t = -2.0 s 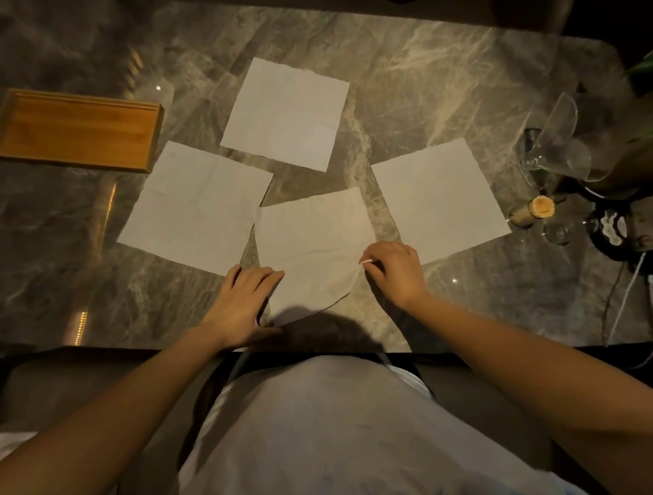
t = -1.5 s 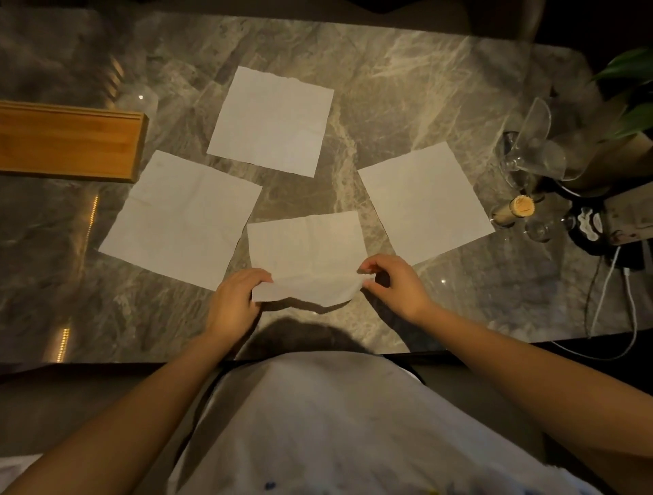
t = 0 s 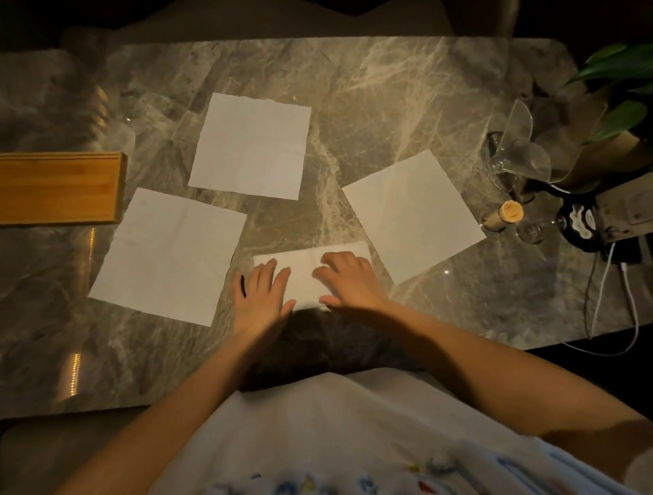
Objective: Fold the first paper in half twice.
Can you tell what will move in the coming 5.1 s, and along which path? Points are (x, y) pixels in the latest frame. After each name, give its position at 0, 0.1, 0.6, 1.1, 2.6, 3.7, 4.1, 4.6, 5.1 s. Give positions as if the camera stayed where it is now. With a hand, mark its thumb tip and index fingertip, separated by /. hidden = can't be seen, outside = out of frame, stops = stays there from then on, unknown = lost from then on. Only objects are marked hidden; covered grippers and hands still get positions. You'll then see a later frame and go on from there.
left hand: (292, 297)/(284, 265) (293, 294)/(284, 261) (298, 306)/(284, 281) (279, 308)/(295, 284) (280, 300)/(277, 311) (275, 295)/(277, 274) (280, 295)/(282, 264) (283, 295)/(283, 252) (282, 294)/(283, 251)
right hand: (319, 295)/(316, 268) (324, 295)/(320, 271) (329, 305)/(341, 288) (344, 323)/(333, 300) (332, 295)/(354, 308) (335, 297)/(353, 308) (335, 297)/(353, 309) (333, 293)/(347, 291) (324, 309)/(315, 260)

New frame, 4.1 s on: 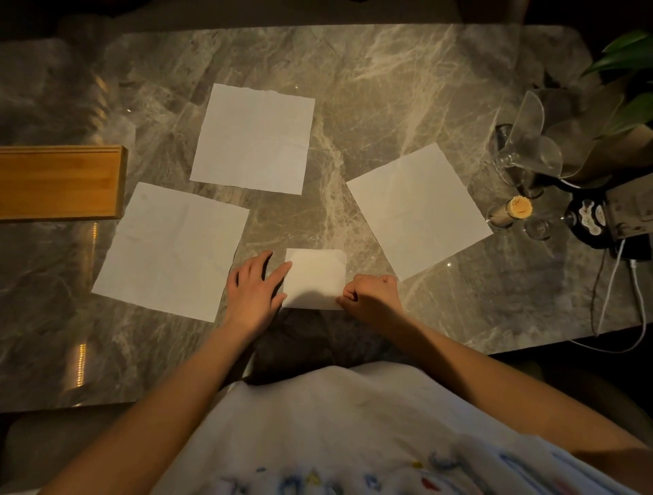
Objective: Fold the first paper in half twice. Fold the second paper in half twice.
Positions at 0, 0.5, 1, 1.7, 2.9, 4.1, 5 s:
white paper napkin: (172, 249) (172, 249) (172, 249) (172, 249) (165, 252) (160, 270) (175, 276)
left hand: (283, 291)/(285, 260) (286, 291)/(287, 247) (286, 290)/(286, 247) (286, 291)/(286, 248) (149, 308)/(140, 271) (138, 327)/(130, 300) (127, 301)/(114, 286)
right hand: (339, 293)/(357, 305) (337, 289)/(351, 287) (327, 305)/(319, 255) (341, 305)/(341, 252) (212, 311)/(214, 279) (218, 281)/(221, 286) (238, 271)/(243, 271)

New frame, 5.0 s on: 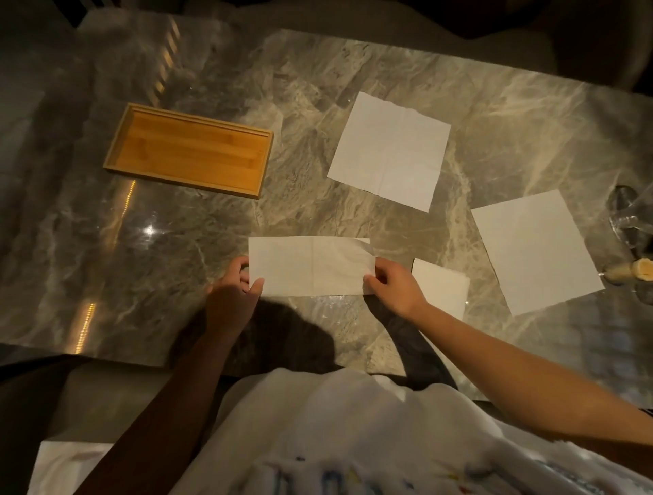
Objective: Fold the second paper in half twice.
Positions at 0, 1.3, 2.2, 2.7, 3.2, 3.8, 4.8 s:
left hand: (260, 280)/(249, 263) (283, 294)/(277, 275) (304, 284)/(306, 259) (282, 298)/(304, 269) (283, 286)/(303, 276) (284, 292)/(292, 280) (291, 277)/(291, 278)
right hand: (367, 274)/(365, 274) (362, 263)/(362, 241) (349, 298)/(336, 287) (339, 292)/(337, 292) (351, 295)/(339, 275) (344, 304)/(334, 289) (345, 275)/(349, 273)

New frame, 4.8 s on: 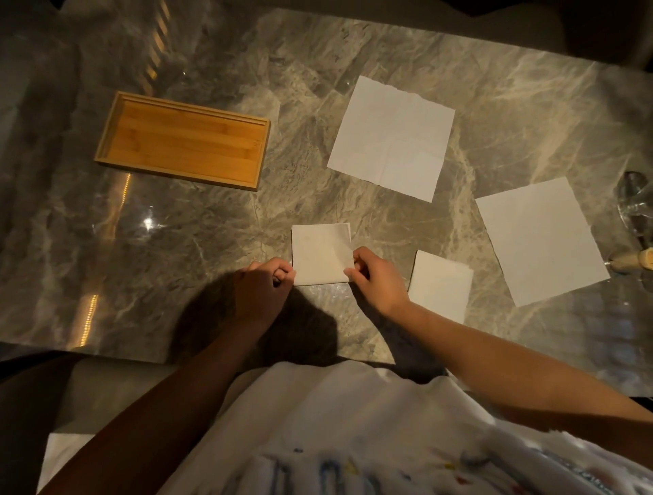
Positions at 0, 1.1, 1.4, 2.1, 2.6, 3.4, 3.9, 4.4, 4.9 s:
white paper napkin: (322, 254) (324, 251) (321, 253) (321, 253) (327, 254) (345, 262) (404, 277) (436, 286) (440, 287)
left hand: (292, 271)/(292, 272) (303, 285)/(307, 256) (306, 280)/(305, 240) (304, 278)/(298, 233) (306, 267)/(296, 256) (321, 262)/(321, 255) (375, 267)/(373, 264) (409, 275)/(408, 278) (408, 272)/(410, 271)
right hand: (347, 268)/(351, 267) (347, 271)/(347, 245) (320, 272)/(318, 232) (351, 264)/(357, 224) (355, 253)/(359, 246) (364, 258)/(355, 254) (425, 276)/(425, 284) (458, 287)/(463, 281) (459, 288)/(471, 279)

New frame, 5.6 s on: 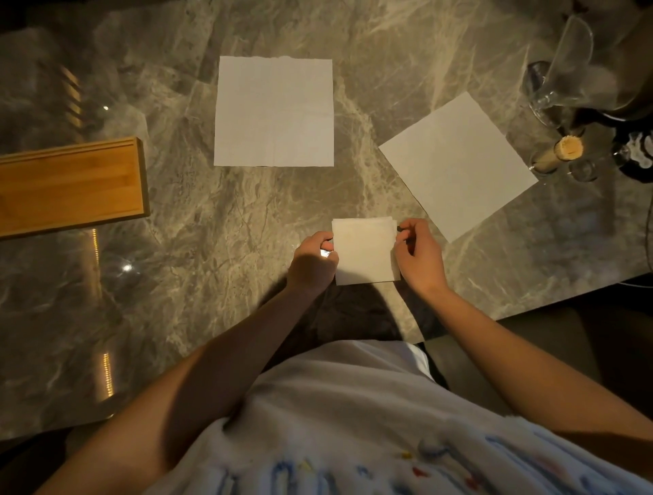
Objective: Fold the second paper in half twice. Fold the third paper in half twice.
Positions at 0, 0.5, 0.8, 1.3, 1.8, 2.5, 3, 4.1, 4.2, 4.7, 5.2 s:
white paper napkin: (274, 111) (274, 111) (274, 111) (274, 111) (274, 111) (259, 137) (247, 177) (239, 206) (238, 209) (234, 207) (232, 209)
left hand: (328, 248)/(330, 234) (349, 283)/(352, 238) (347, 278)/(347, 238) (337, 273)/(341, 233) (261, 168)/(259, 130) (222, 203)/(218, 175) (213, 230)/(208, 229) (179, 224)/(177, 215) (180, 227)/(176, 212) (180, 228)/(162, 209) (206, 230)/(201, 201)
right hand: (405, 232)/(400, 229) (371, 272)/(374, 233) (375, 273)/(381, 231) (379, 267)/(391, 225) (335, 184)/(336, 149) (312, 185)/(308, 165) (305, 199)/(302, 199) (295, 208)/(299, 209) (295, 207)/(295, 206) (300, 199)/(299, 181) (248, 222)/(239, 193)

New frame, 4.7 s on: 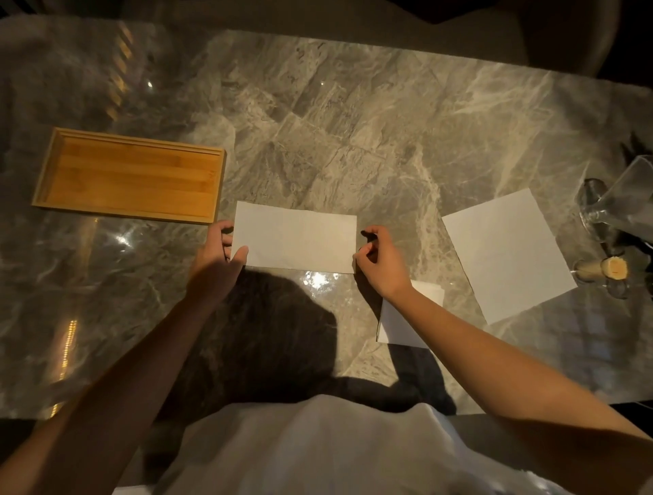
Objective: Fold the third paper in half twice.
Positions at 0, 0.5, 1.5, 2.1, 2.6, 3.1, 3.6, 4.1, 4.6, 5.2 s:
white paper napkin: (295, 237) (293, 239) (326, 238) (318, 251) (316, 261) (311, 268) (309, 278) (307, 264) stops
left hand: (245, 247)/(232, 224) (266, 254)/(271, 226) (287, 286)/(286, 252) (285, 291)/(287, 263) (298, 322)/(293, 252) (278, 279)/(285, 267) (280, 289)/(279, 286) (276, 277)/(271, 282) (280, 277)/(270, 280) (291, 275)/(286, 248)
right hand: (363, 248)/(365, 231) (311, 258)/(308, 228) (336, 279)/(326, 273) (333, 303)/(325, 276) (338, 292)/(333, 286) (342, 297)/(335, 283) (342, 285)/(330, 285) (336, 284)/(346, 298) (340, 287)/(349, 300) (327, 267)/(331, 243)

